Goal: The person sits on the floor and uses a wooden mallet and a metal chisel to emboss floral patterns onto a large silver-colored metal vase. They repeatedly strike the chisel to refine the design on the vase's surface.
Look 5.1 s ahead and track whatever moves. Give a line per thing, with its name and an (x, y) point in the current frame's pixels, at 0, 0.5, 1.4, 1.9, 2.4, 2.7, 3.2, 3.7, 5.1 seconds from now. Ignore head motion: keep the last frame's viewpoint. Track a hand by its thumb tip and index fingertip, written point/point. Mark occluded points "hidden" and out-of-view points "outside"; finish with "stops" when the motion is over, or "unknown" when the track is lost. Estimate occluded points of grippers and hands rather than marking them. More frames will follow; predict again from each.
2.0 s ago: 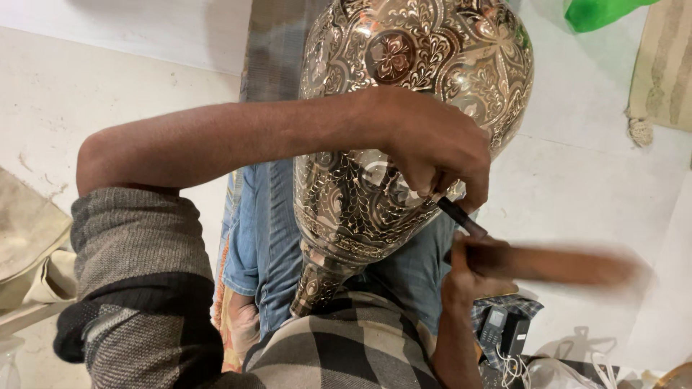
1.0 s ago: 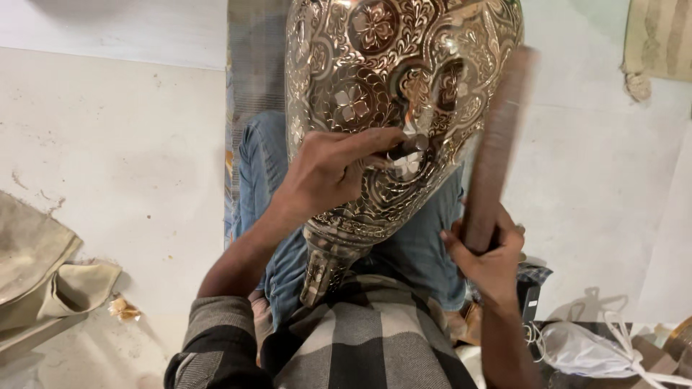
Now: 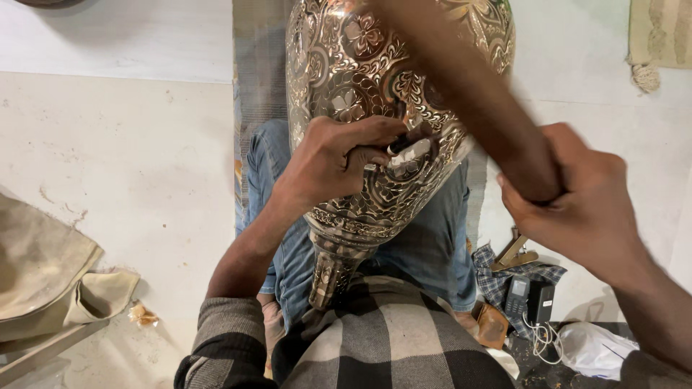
wooden mallet: (476, 95) (435, 103) (442, 97) (431, 81) (411, 90) (408, 80) (430, 70) (493, 66) (447, 109)
dark metal chisel: (402, 140) (399, 140) (390, 127) (390, 124) (389, 129) (390, 127) (395, 125) (399, 128) (402, 135)
left hand: (361, 142)/(402, 123) (360, 143)/(401, 124) (368, 135)/(391, 110) (366, 133)/(388, 110) (355, 133)/(390, 103) (358, 132)/(394, 110) (354, 134)/(393, 107) (353, 133)/(397, 110) (364, 132)/(408, 121)
right hand: (507, 181)/(523, 150) (504, 196)/(514, 164) (493, 194)/(509, 173) (480, 183)/(480, 128) (499, 180)/(502, 145) (496, 184)/(498, 148) (492, 168)/(502, 140) (490, 158)/(509, 129) (490, 182)/(500, 165)

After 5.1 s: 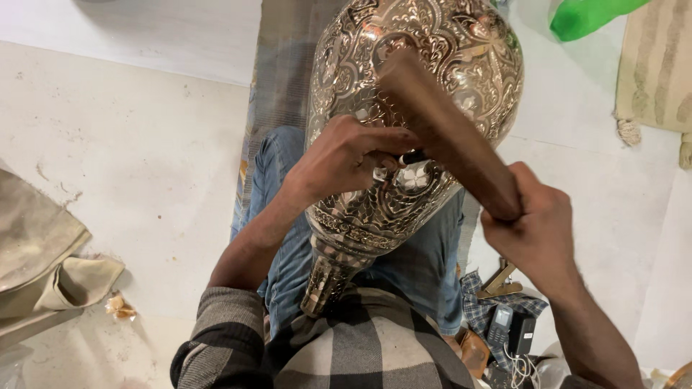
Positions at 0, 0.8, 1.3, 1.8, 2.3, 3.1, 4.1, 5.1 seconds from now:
wooden mallet: (454, 138) (525, 124) (470, 127) (563, 103) (496, 123) (589, 95) (481, 134) (512, 130)
dark metal chisel: (412, 157) (415, 146) (417, 148) (420, 150) (422, 151) (427, 151) (426, 150) (436, 150)
left hand: (376, 149)/(420, 144) (383, 143)/(419, 126) (382, 142)/(421, 135) (383, 146)/(425, 133) (383, 143)/(422, 139) (380, 144)/(432, 132) (382, 142)/(440, 133) (394, 143)/(441, 135)
right hand: (488, 209)/(499, 194) (467, 204)/(482, 186) (516, 191)/(524, 170) (503, 187)/(518, 172) (495, 195)/(512, 188) (493, 186)/(506, 178) (488, 203)/(502, 192) (493, 199)/(511, 196)

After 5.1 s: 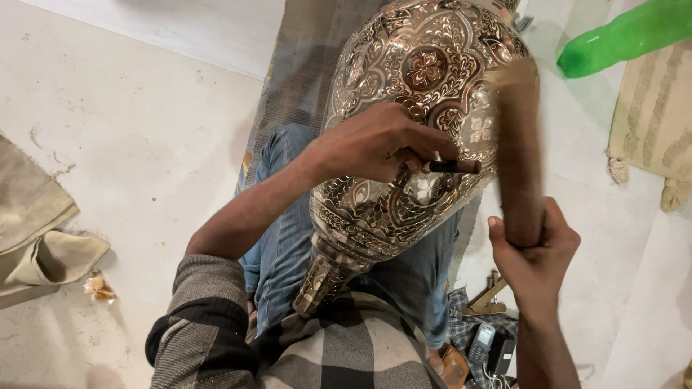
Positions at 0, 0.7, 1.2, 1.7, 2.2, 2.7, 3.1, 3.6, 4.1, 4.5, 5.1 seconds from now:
wooden mallet: (519, 157) (605, 185) (554, 185) (523, 211) (541, 120) (470, 114) (469, 122) (517, 110) (469, 129) (465, 136) (550, 182)
dark metal chisel: (448, 166) (449, 170) (443, 127) (418, 131) (425, 137) (429, 140) (428, 142) (434, 143) (429, 151) (428, 156) (382, 100)
left hand: (408, 155)/(455, 153) (415, 155)/(462, 157) (427, 146)/(437, 131) (399, 146)/(417, 114) (391, 144)/(423, 119) (399, 146)/(432, 124) (390, 143)/(430, 126) (399, 145)/(436, 128) (393, 146)/(437, 135) (388, 148)/(435, 142) (390, 134)/(393, 95)
right hand: (494, 219)/(512, 219) (499, 221)/(517, 222) (478, 223)/(491, 225) (450, 260)/(471, 239) (515, 201)/(526, 183) (517, 208)/(529, 180) (508, 214)/(522, 195) (515, 191)/(535, 180) (503, 215)/(514, 193) (500, 218)/(513, 198) (462, 227)/(476, 223)

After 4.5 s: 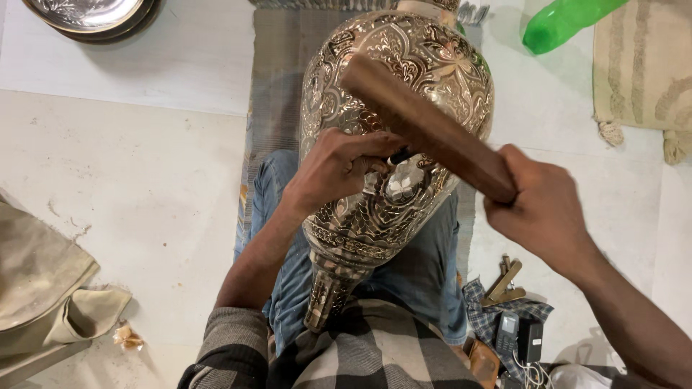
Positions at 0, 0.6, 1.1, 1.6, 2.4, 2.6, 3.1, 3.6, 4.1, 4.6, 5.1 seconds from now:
wooden mallet: (432, 130) (528, 158) (448, 235) (442, 221) (536, 214) (535, 214) (534, 212) (488, 195) (515, 204) (538, 225) (490, 204)
dark metal chisel: (399, 156) (341, 113) (451, 186) (438, 204) (440, 201) (442, 201) (453, 198) (453, 197) (455, 198) (457, 196) (463, 198)
left hand: (361, 156)/(402, 142) (356, 142)/(349, 107) (409, 191)/(459, 168) (398, 193)/(452, 184) (399, 196)/(447, 189) (409, 195)/(449, 189) (411, 195)/(455, 182) (423, 184)/(452, 180) (425, 186)/(455, 183) (437, 182)/(451, 188) (439, 189)/(461, 188)
right hand: (483, 202)/(491, 180) (452, 218)/(466, 212) (426, 267)/(436, 265) (436, 252)/(446, 254) (464, 239)/(478, 242) (462, 238)/(476, 242) (459, 236)/(472, 239) (456, 235)/(461, 236) (452, 233)/(465, 234) (456, 236)/(470, 239) (445, 236)/(451, 235)

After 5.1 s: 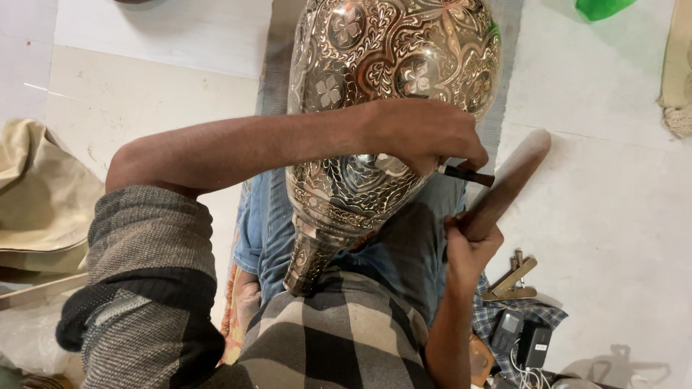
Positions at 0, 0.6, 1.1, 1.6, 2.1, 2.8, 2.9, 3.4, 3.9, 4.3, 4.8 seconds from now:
wooden mallet: (506, 189) (497, 190) (472, 167) (466, 141) (465, 130) (474, 133) (537, 131) (496, 181) (473, 169) (493, 183) (520, 149)
dark metal chisel: (465, 174) (460, 175) (432, 149) (425, 149) (430, 149) (435, 148) (437, 147) (399, 95) (429, 149) (428, 148) (419, 128)
left hand: (440, 162)/(463, 162) (437, 156)/(457, 167) (383, 159)/(427, 132) (385, 171)/(427, 125) (388, 175)/(430, 132) (385, 172)/(432, 134) (386, 169)/(434, 133) (397, 120)/(415, 81) (377, 149)/(432, 131) (377, 148)/(432, 132) (373, 137)/(417, 114)
right hand: (451, 219)/(458, 219) (451, 230)/(452, 228) (458, 213)/(475, 218) (516, 188)/(520, 181) (510, 189)/(518, 178) (493, 196)/(503, 183) (489, 182)/(499, 184) (444, 217)/(449, 218) (447, 215)/(459, 216) (501, 215)/(509, 209) (473, 196)/(488, 192)

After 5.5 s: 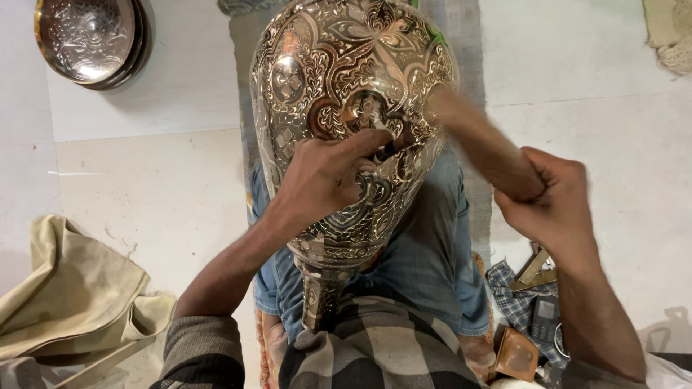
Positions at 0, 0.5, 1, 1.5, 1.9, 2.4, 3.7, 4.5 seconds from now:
wooden mallet: (487, 146) (469, 127) (414, 78) (425, 66) (406, 92) (436, 73) (396, 105) (399, 112)
dark metal chisel: (385, 148) (373, 140) (373, 136) (372, 134) (375, 135) (375, 135) (373, 146) (365, 143)
left hand: (346, 180)/(384, 133) (341, 155)/(364, 125) (340, 152)/(365, 121) (338, 155)/(365, 119) (336, 165)/(364, 123) (331, 160)/(365, 120) (338, 160)/(369, 125) (342, 150)/(360, 126)
right hand: (495, 198)/(494, 179) (464, 187)/(478, 173) (466, 139)/(474, 123) (440, 140)/(446, 129) (456, 149)/(461, 135) (445, 143)/(450, 135) (445, 156)/(459, 144) (452, 146)/(457, 135)

